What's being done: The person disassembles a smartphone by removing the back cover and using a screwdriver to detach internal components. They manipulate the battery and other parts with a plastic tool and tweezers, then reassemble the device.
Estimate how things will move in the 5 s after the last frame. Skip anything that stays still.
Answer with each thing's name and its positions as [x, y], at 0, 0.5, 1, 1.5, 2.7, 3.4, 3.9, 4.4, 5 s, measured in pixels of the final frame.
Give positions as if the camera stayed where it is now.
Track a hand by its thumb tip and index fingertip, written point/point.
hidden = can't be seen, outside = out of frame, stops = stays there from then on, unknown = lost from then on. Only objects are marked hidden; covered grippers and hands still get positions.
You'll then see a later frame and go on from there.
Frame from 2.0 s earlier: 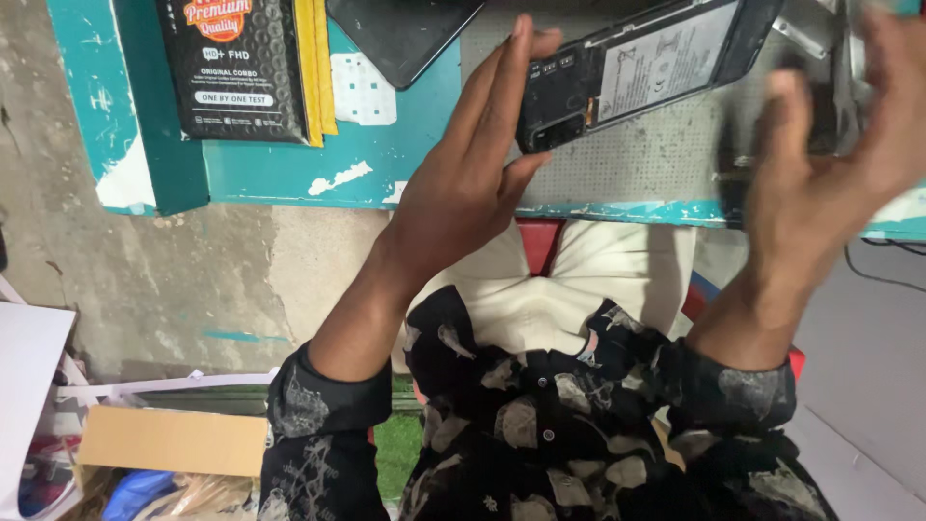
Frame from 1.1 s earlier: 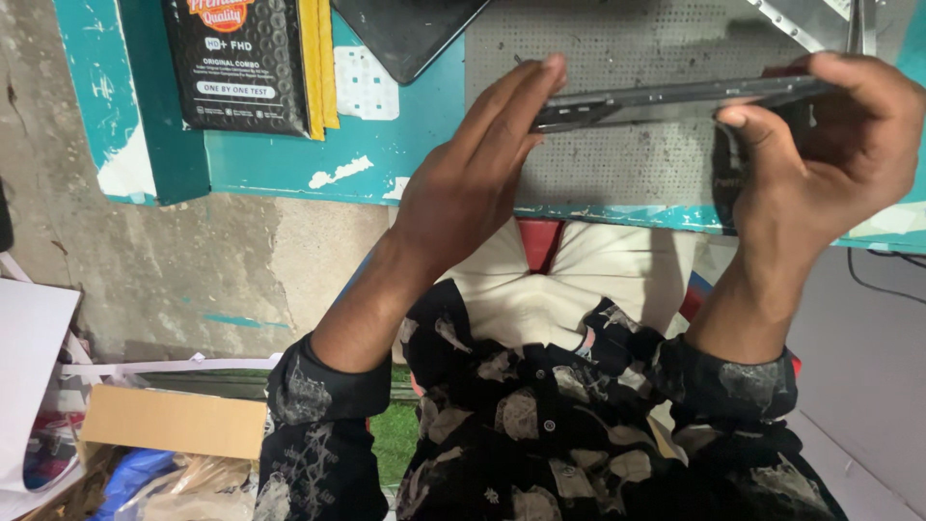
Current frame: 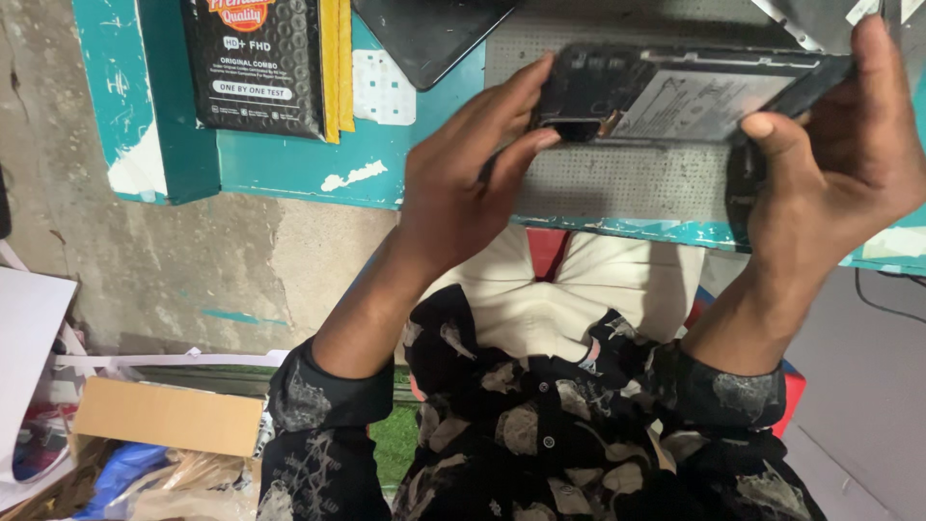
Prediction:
black smartphone with exposed battery: [690, 95] [660, 91] [655, 91] [653, 89] [663, 96] [724, 169] [829, 107] [761, 163] [773, 168]
left hand: [558, 139]/[549, 62] [544, 162]/[530, 80] [547, 156]/[534, 70] [537, 147]/[526, 48] [548, 172]/[557, 111] [645, 283]/[680, 171] [770, 289]/outside [738, 293]/outside [746, 268]/[899, 18]
right hand: [751, 129]/[848, 59] [726, 125]/[790, 66] [724, 122]/[784, 64] [719, 128]/[781, 70] [711, 121]/[778, 69] [736, 131]/[782, 66] [760, 140]/[783, 53] [760, 130]/[794, 39] [743, 118]/[755, 46]

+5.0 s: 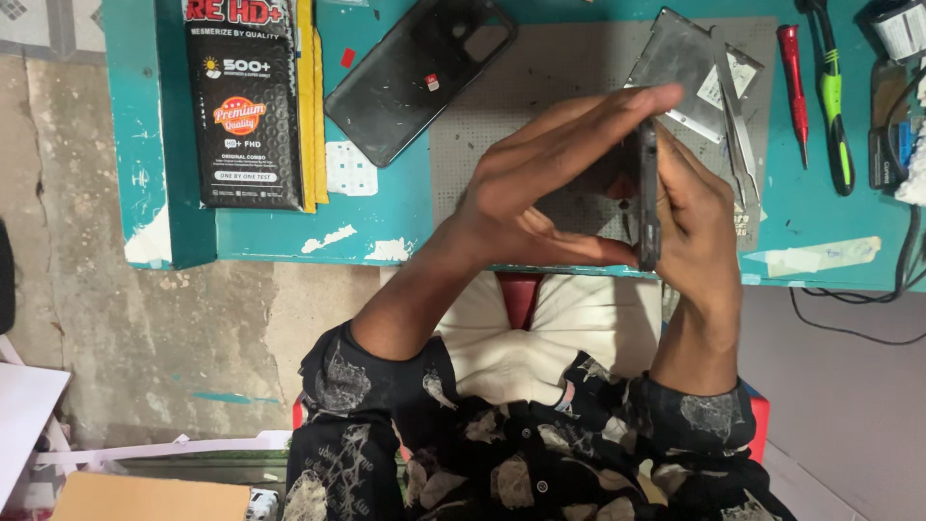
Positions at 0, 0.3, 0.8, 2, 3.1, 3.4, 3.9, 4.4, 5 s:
black smartphone with exposed battery: [647, 194] [642, 170] [639, 172] [645, 188] [629, 116] [561, 130] [514, 230] [511, 233] [502, 229]
left hand: [641, 266]/[646, 94] [652, 241]/[626, 79] [650, 235]/[620, 92] [653, 226]/[622, 109] [641, 199]/[603, 34] [559, 185]/[526, 6] [462, 185]/[545, 194] [480, 183]/[550, 205] [459, 166]/[540, 203]
right hand: [632, 165]/[629, 117] [709, 204]/[718, 162] [669, 216]/[695, 195] [664, 244]/[678, 200] [654, 168]/[670, 141] [596, 209]/[649, 131] [521, 232]/[552, 182] [514, 204]/[530, 155] [510, 192]/[503, 146]

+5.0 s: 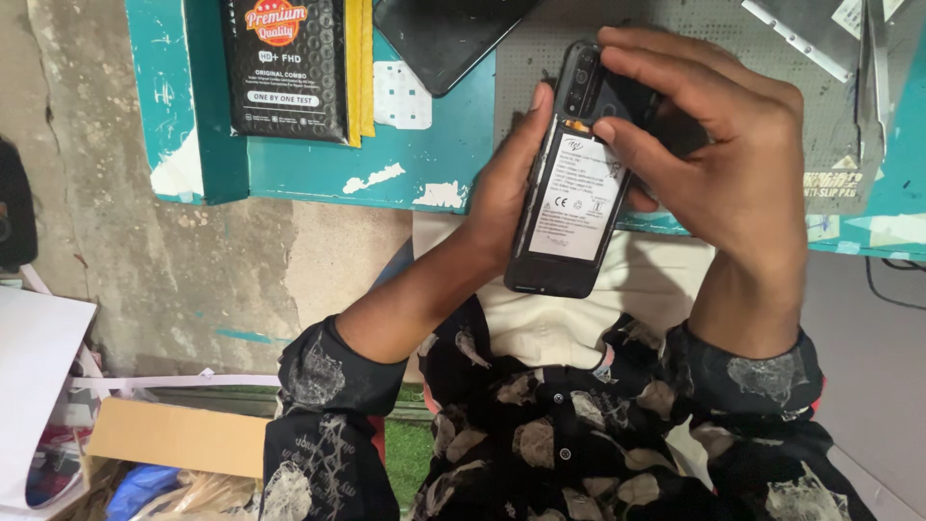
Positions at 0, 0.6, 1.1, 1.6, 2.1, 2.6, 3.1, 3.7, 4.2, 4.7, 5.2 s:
black smartphone with exposed battery: [583, 171] [591, 160] [586, 140] [585, 130] [594, 155] [593, 159] [601, 169] [691, 158] [698, 161] [687, 169] [681, 168]
left hand: [535, 89]/[629, 142] [532, 83]/[635, 101] [510, 85]/[625, 43] [504, 91]/[619, 99] [546, 114]/[615, 137] [543, 120]/[619, 100] [548, 132]/[612, 125] [661, 247]/[650, 204] [696, 240]/[666, 140] [703, 293]/[628, 34] [689, 277]/[633, 29]
right hand: [601, 125]/[609, 61] [614, 175]/[652, 96] [585, 289]/[620, 232] [610, 269]/[653, 236] [629, 267]/[659, 256] [630, 268]/[647, 269] [638, 269]/[653, 268] [670, 244]/[681, 179] [613, 277]/[628, 257] [677, 326]/[645, 233] [699, 327]/[689, 195]

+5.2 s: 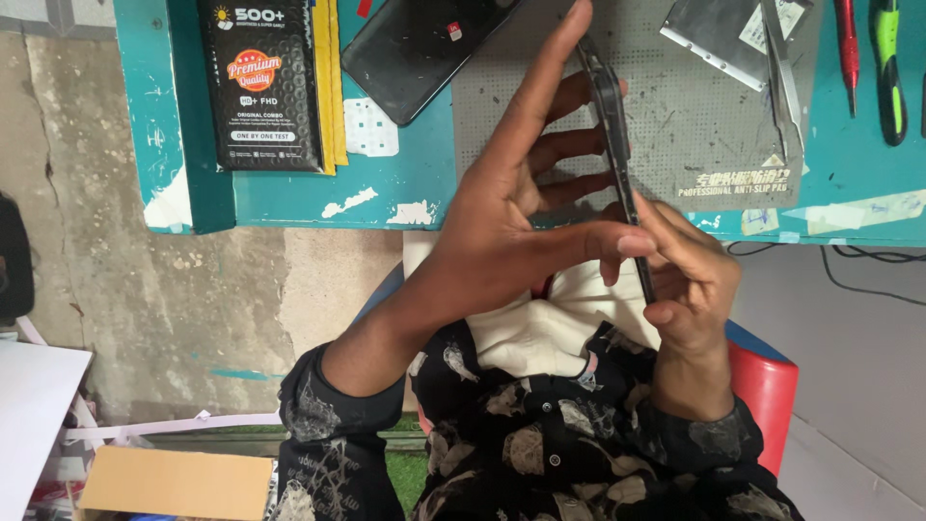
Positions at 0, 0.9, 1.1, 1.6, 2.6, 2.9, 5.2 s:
black smartphone with exposed battery: [621, 171] [599, 166] [582, 150] [567, 146] [591, 135] [581, 142] [558, 140]
left hand: [631, 264]/[555, 55] [614, 224]/[513, 42] [588, 179]/[488, 38] [574, 167]/[477, 42] [549, 201]/[489, 26] [529, 204]/[512, 85] [522, 196]/[510, 102]
right hand: [659, 315]/[641, 197] [680, 320]/[661, 216] [678, 273]/[664, 222] [677, 246]/[672, 225] [696, 201]/[734, 133] [671, 164]/[698, 116] unknown

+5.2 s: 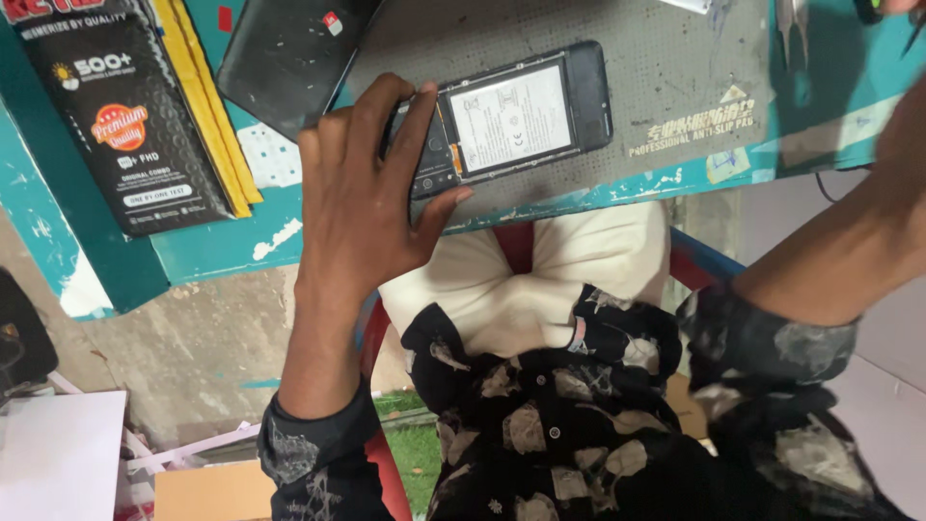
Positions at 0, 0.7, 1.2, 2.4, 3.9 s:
red precision screwdriver: hidden [740, 73] [733, 98] [692, 98] [662, 111]
left hand: [469, 195]/[423, 98] [476, 206]/[422, 97] [466, 201]/[417, 99] [469, 189]/[428, 103] [459, 200]/[417, 116]

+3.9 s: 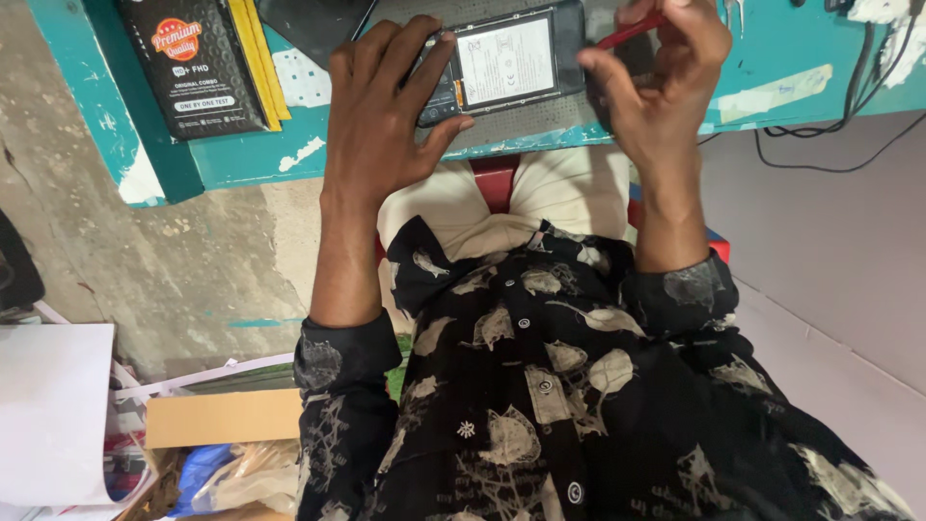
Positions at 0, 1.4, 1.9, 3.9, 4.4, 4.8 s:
red precision screwdriver: [639, 28] [615, 31] [612, 29] [679, 52] [659, 70] [649, 77]
left hand: [468, 131]/[440, 49] [572, 82]/[562, 26] [575, 77]/[558, 26] [487, 6]/outside [510, 58]/[499, 12] [507, 60]/[498, 11]
right hand: [584, 56]/[667, 7] [585, 58]/[662, 12] [592, 43]/outside [633, 65]/[760, 35] [620, 80]/[720, 58] [613, 85]/[710, 61]

